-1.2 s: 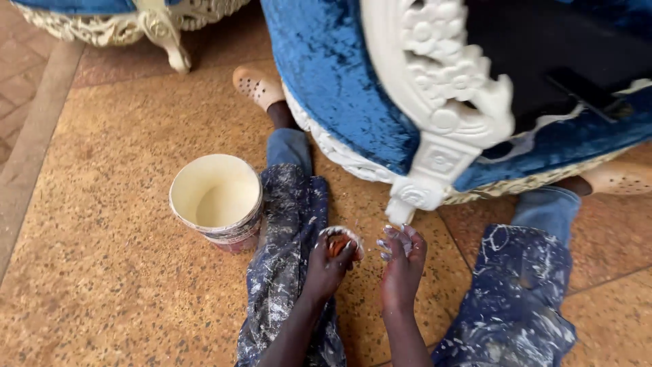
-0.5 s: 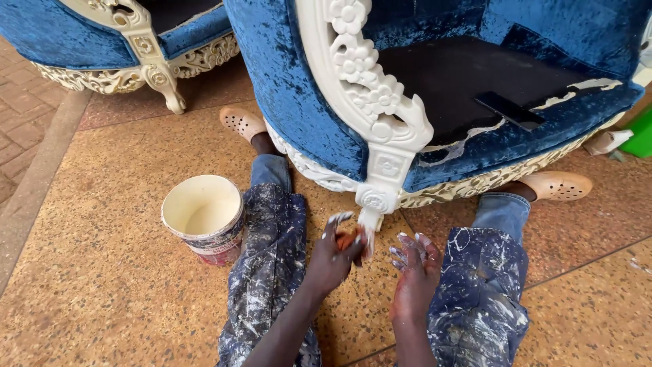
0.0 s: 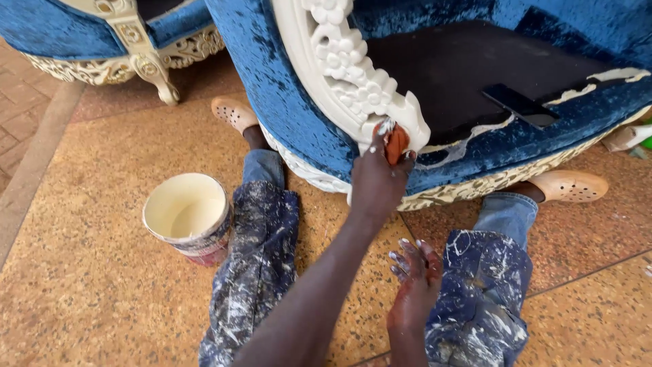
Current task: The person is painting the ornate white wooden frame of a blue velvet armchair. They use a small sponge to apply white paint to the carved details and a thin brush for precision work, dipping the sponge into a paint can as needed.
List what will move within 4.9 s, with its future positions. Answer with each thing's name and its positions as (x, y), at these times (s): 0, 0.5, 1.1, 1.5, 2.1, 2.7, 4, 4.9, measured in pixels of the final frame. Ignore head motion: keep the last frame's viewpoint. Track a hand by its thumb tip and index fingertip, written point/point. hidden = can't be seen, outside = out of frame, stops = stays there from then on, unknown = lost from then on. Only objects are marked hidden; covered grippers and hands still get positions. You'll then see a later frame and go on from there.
small orange sponge: (394, 142) (355, 164) (393, 171) (403, 174) (412, 178) (368, 214) (207, 208) (283, 117)
left hand: (403, 161)/(387, 134) (357, 187)/(344, 174) (397, 168)/(389, 154) (395, 194)/(406, 160) (415, 192)/(418, 171) (370, 221)/(367, 205) (204, 213)/(200, 217) (280, 109)/(292, 111)
right hand: (413, 254)/(421, 246) (377, 225)/(386, 222) (418, 252)/(422, 241) (427, 239)/(431, 228) (438, 236)/(444, 223) (437, 236)/(445, 225) (214, 235)/(232, 216) (371, 181)/(378, 161)

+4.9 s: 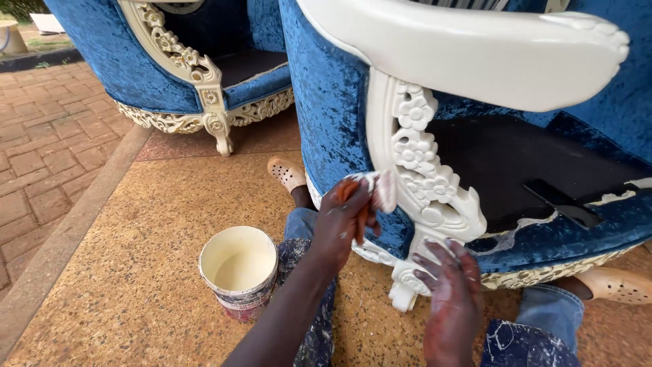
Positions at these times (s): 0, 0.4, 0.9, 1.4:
small orange sponge: (365, 192) (386, 123) (414, 137) (393, 139)
left hand: (365, 186)/(372, 186) (410, 119)/(398, 112) (418, 141)/(415, 115) (395, 153)/(392, 123)
right hand: (444, 263)/(446, 241) (468, 255)/(468, 223) (462, 236)/(460, 205) (464, 235)/(463, 206)

